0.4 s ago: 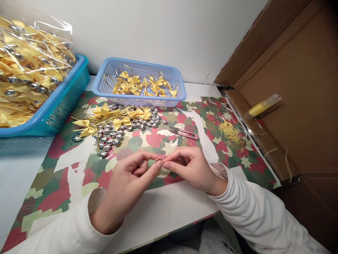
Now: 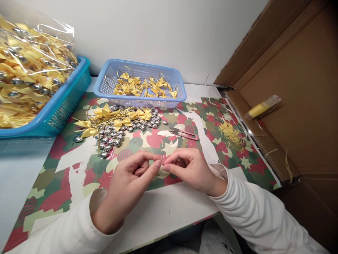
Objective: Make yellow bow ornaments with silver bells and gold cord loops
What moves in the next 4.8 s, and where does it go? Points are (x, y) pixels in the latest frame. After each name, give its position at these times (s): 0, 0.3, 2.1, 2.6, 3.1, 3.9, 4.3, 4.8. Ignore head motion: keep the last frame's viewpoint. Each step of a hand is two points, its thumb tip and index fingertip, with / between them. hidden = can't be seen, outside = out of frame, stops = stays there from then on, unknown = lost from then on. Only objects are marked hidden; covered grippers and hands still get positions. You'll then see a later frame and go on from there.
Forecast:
left hand: (160, 160)/(159, 167) (163, 160)/(164, 167) outside outside outside (166, 173)/(160, 182) (109, 219)/(104, 227) outside
right hand: (161, 167)/(162, 169) (161, 168)/(163, 172) (254, 165)/(248, 163) unknown

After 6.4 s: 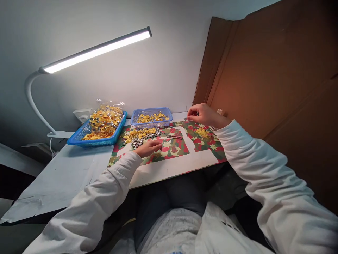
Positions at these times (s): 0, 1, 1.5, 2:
left hand: (164, 145)/(161, 150) (159, 129)/(153, 136) (95, 127)/(92, 138) (92, 142)/(88, 150)
right hand: (188, 118)/(189, 120) (190, 114)/(193, 116) (197, 108)/(200, 110) (195, 127)/(200, 130)

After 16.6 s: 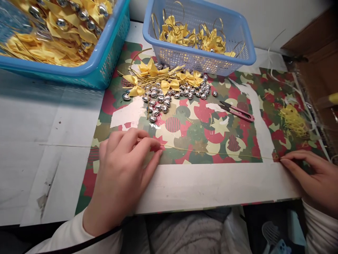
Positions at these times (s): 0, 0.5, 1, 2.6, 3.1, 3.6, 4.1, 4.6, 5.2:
thin yellow thread: (190, 150) (192, 151) (192, 150) (189, 159) (234, 166) hidden hidden hidden hidden
left hand: (155, 152)/(156, 149) (159, 146)/(158, 148) (159, 146)/(157, 149) (87, 164)/(86, 166) unknown

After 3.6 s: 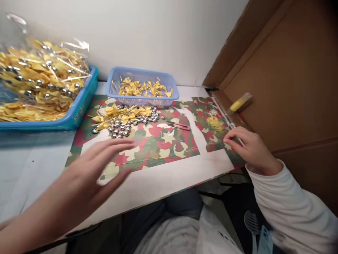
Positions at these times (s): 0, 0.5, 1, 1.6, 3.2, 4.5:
thin yellow thread: (198, 142) (290, 92) (252, 75) (226, 87) (186, 147) (166, 150)
left hand: (144, 162)/(151, 142) (306, 88)/(277, 120) (260, 88)/(200, 109) (163, 139)/(138, 146) (106, 187)/(114, 167) (98, 188)/(107, 174)
right hand: (226, 138)/(227, 143) (290, 87)/(285, 101) unknown

